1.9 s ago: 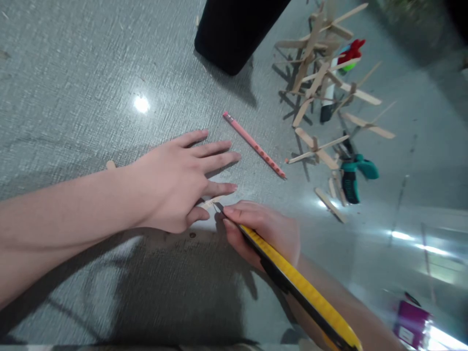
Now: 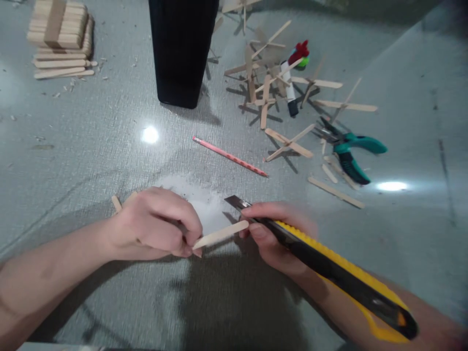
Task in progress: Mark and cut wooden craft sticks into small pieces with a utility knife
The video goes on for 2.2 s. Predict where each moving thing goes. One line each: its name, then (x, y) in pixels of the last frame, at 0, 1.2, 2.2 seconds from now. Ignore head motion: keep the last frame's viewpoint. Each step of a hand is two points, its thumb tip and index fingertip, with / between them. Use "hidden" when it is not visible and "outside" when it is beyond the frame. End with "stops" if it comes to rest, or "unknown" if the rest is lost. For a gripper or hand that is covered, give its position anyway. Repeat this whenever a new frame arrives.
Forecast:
yellow and black utility knife: (318, 259) (286, 260) (263, 263)
wooden craft stick: (218, 236) (207, 210) (207, 212)
left hand: (199, 247)/(185, 260) (195, 203)/(196, 208) (193, 202)/(197, 208)
right hand: (246, 223)/(243, 220) (223, 223)/(223, 220) (218, 226)/(205, 224)

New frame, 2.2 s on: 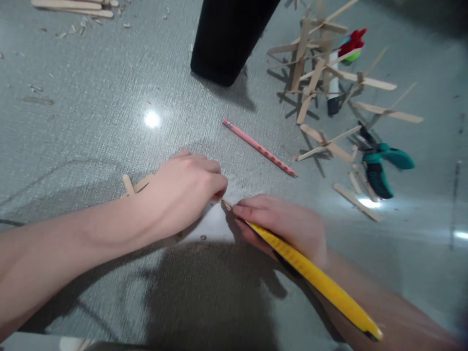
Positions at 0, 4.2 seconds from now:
yellow and black utility knife: (307, 270) (342, 325)
wooden craft stick: (226, 205) (260, 216)
left hand: (211, 192)/(214, 198) (235, 210)/(243, 211)
right hand: (242, 221)/(231, 218) (268, 247)/(275, 265)

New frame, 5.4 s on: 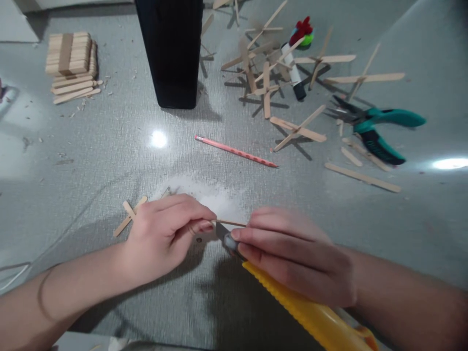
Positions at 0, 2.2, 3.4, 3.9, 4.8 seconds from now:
yellow and black utility knife: (300, 304) (321, 327) (279, 247) (274, 248) (266, 260)
wooden craft stick: (228, 222) hidden (213, 216) stops
right hand: (243, 248)/(246, 261) (259, 281)/(252, 285) (224, 223)/(215, 224) (225, 227)/(217, 225) (217, 220)/(244, 252)

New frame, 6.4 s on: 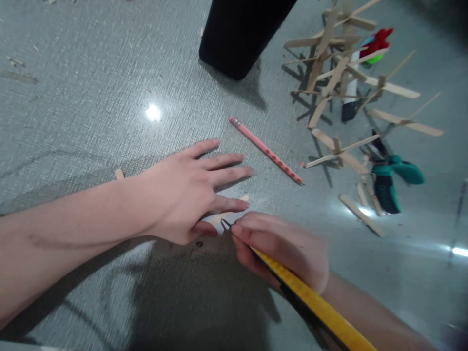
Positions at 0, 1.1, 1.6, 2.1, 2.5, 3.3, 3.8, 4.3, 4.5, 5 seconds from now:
yellow and black utility knife: (300, 294) (305, 298) (305, 295) (306, 294) (301, 301) (374, 281) (351, 284) (316, 291) (315, 292) (302, 302)
wooden craft stick: (221, 217) (220, 216) (221, 215) (220, 216) (220, 215) (215, 208) (211, 216) (214, 219) stops
left hand: (214, 229)/(247, 206) (216, 228)/(245, 206) (215, 227)/(247, 206) (217, 230)/(247, 207) (218, 229)/(246, 208) (220, 204)/(221, 213) (211, 241)/(231, 204) (209, 238)/(237, 207) stops
right hand: (243, 232)/(253, 263) (238, 241)/(254, 269) (237, 225)/(265, 271) (237, 239)/(241, 258) (236, 245)/(257, 273) (268, 234)/(275, 229) (248, 235)/(247, 232) (234, 236)/(227, 243) (232, 237)/(224, 241) (232, 241)/(236, 269)

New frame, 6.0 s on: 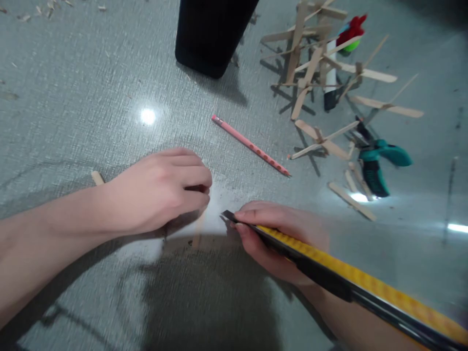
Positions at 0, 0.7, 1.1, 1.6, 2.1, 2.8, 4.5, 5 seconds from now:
yellow and black utility knife: (329, 271) (301, 273) (296, 271) (295, 274) (282, 286) (280, 278) (355, 256) (335, 246)
wooden craft stick: (203, 213) (210, 216) (210, 217) (210, 216) (211, 217) (210, 217) (217, 225) (217, 225)
left hand: (203, 196)/(202, 207) (210, 201)/(204, 211) (213, 201)/(202, 211) (212, 202)/(201, 212) (211, 199)/(202, 213) (210, 198)/(201, 214) (226, 266)/(192, 252) unknown
right hand: (240, 226)/(234, 226) (225, 228)/(217, 229) (224, 229)/(215, 228) (224, 228)/(214, 227) (226, 235)/(213, 241) (221, 233)/(206, 231) (257, 221)/(263, 212) (252, 219)/(253, 218)

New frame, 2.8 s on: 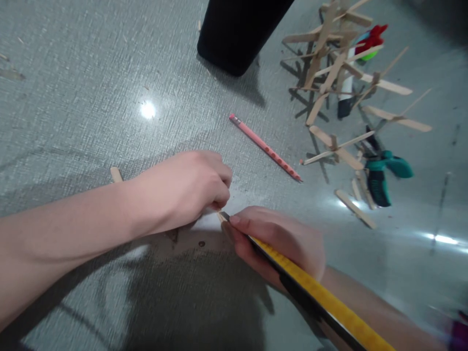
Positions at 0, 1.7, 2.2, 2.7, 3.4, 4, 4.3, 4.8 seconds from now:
yellow and black utility knife: (307, 287) (381, 266) (358, 255) (379, 268) (415, 284) (375, 278) (377, 277) (347, 286)
wooden craft stick: (222, 217) (239, 228) (239, 228) (239, 228) (228, 217) (221, 210) (221, 220) (231, 214)
left hand: (223, 199)/(213, 215) (252, 272)/(212, 256) unknown
right hand: (236, 235)/(227, 234) (272, 225)/(283, 217) (269, 223)/(272, 222) (270, 223)/(273, 223) (275, 229)/(278, 234) (256, 227)/(255, 231) (260, 223)/(262, 229) (245, 225)/(240, 228)

